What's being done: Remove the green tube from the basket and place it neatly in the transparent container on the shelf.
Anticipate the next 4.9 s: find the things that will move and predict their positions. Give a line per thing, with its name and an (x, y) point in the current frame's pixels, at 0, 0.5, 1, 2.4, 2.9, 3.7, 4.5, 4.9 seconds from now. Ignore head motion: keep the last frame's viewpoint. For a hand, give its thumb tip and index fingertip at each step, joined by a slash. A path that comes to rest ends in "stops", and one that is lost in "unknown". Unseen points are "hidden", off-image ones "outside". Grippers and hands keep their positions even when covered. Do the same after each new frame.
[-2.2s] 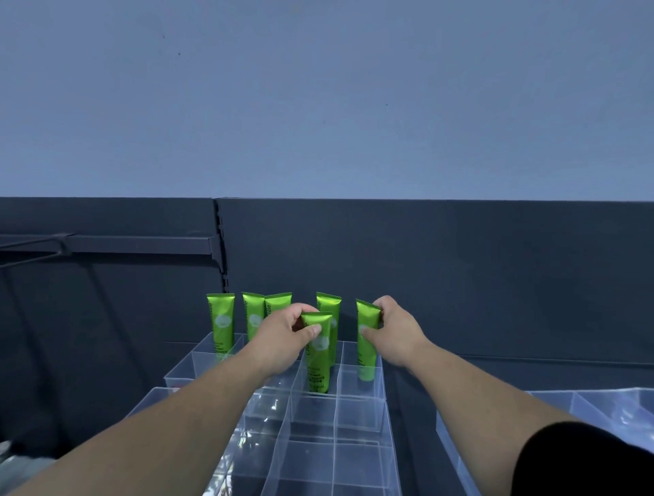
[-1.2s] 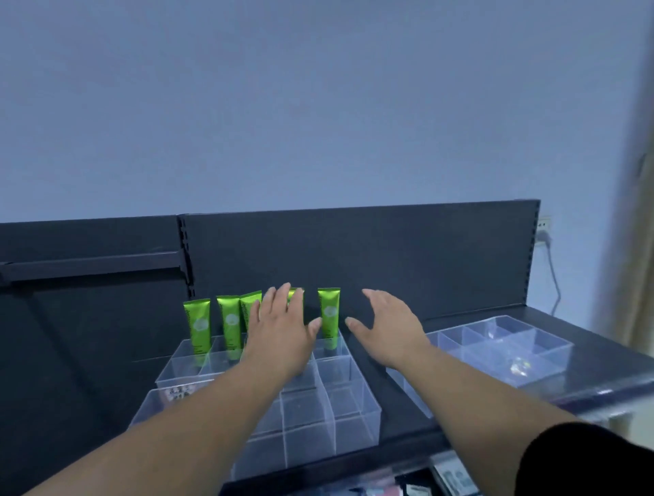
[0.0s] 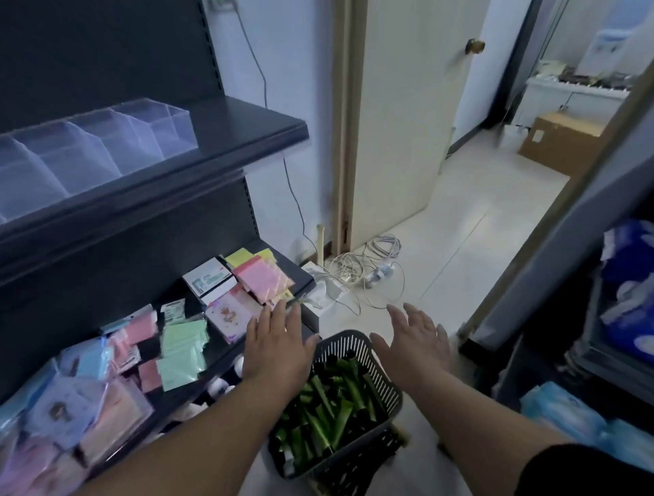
green tube with black cap: hidden hidden hidden (305, 355) (249, 338) outside outside outside
green tube with black cap: hidden hidden hidden (349, 362) (305, 313) outside outside outside
left hand: (314, 324)/(294, 292) (320, 402)/(307, 379) (322, 411)/(309, 393) (314, 371)/(311, 349) (272, 345)/(261, 322) unknown
right hand: (373, 327)/(391, 298) (364, 403)/(375, 383) (338, 406)/(346, 384) (355, 373)/(349, 358) (315, 335)/(308, 317) outside outside outside

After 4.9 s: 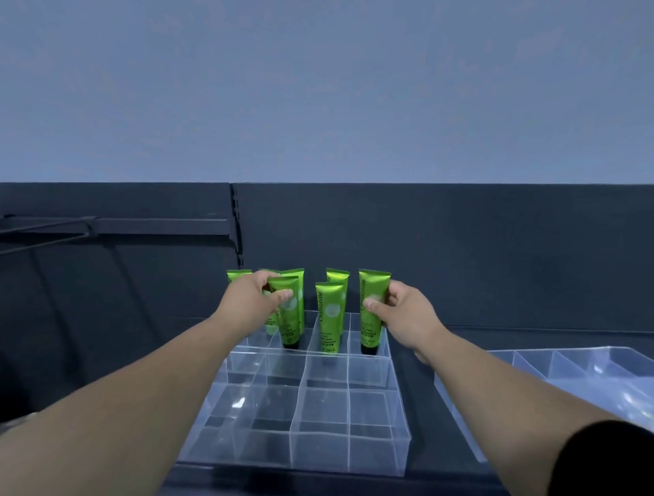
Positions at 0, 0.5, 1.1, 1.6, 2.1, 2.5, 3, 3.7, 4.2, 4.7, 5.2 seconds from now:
left hand: (291, 287)/(281, 275) (297, 299)/(290, 284) (288, 298)/(287, 279) (285, 293)/(282, 276) (340, 317)/(325, 276) (568, 464)/(520, 372) outside outside outside outside outside
right hand: (364, 301)/(366, 299) (360, 316)/(364, 308) (374, 312)/(374, 301) (381, 313)/(380, 300) (400, 341)/(435, 308) outside unknown

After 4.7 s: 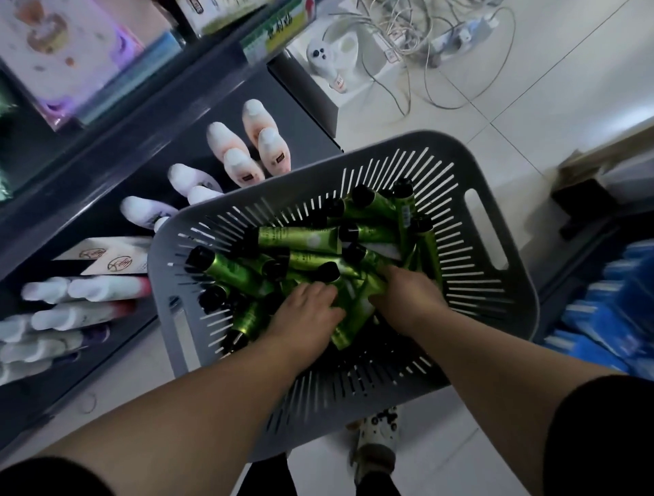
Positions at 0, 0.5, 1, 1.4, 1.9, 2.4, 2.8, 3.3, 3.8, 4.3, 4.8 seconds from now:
green tube with black cap: (336, 332) (356, 288) hidden hidden hidden hidden hidden hidden hidden hidden hidden
green tube with black cap: (361, 309) (383, 304) hidden hidden hidden hidden hidden hidden hidden hidden hidden
left hand: (326, 320)/(343, 299) (342, 284)/(355, 258) unknown
right hand: (370, 293)/(373, 276) (406, 274)/(408, 280) unknown

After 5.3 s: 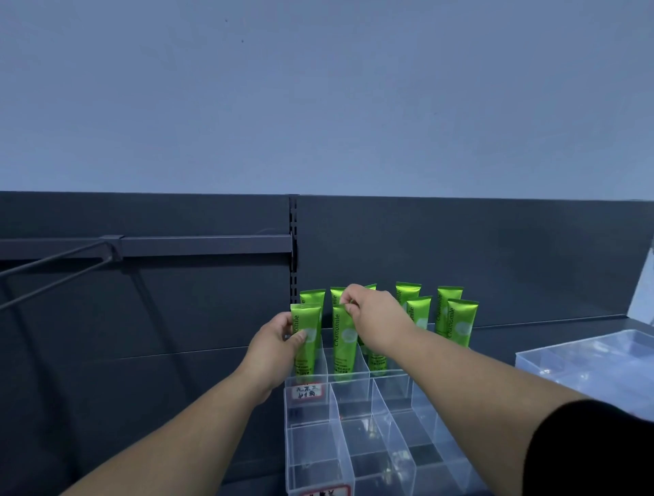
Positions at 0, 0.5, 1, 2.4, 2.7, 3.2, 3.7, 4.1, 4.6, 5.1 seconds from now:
left hand: (305, 330)/(311, 320) (306, 331)/(313, 319) (307, 317)/(295, 287) outside outside outside outside outside outside outside
right hand: (354, 301)/(345, 307) (350, 300)/(342, 305) (367, 300)/(360, 291) unknown

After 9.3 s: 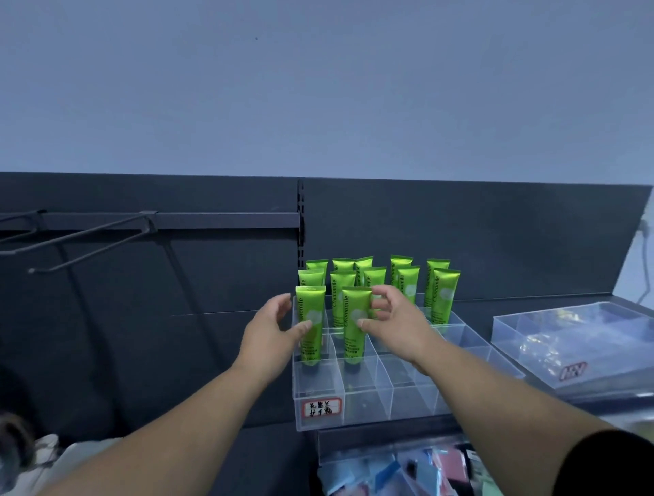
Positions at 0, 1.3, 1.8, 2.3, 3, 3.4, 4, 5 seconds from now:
left hand: (311, 321)/(291, 293) outside outside outside outside outside outside outside
right hand: (357, 320)/(369, 288) outside outside outside outside outside outside outside

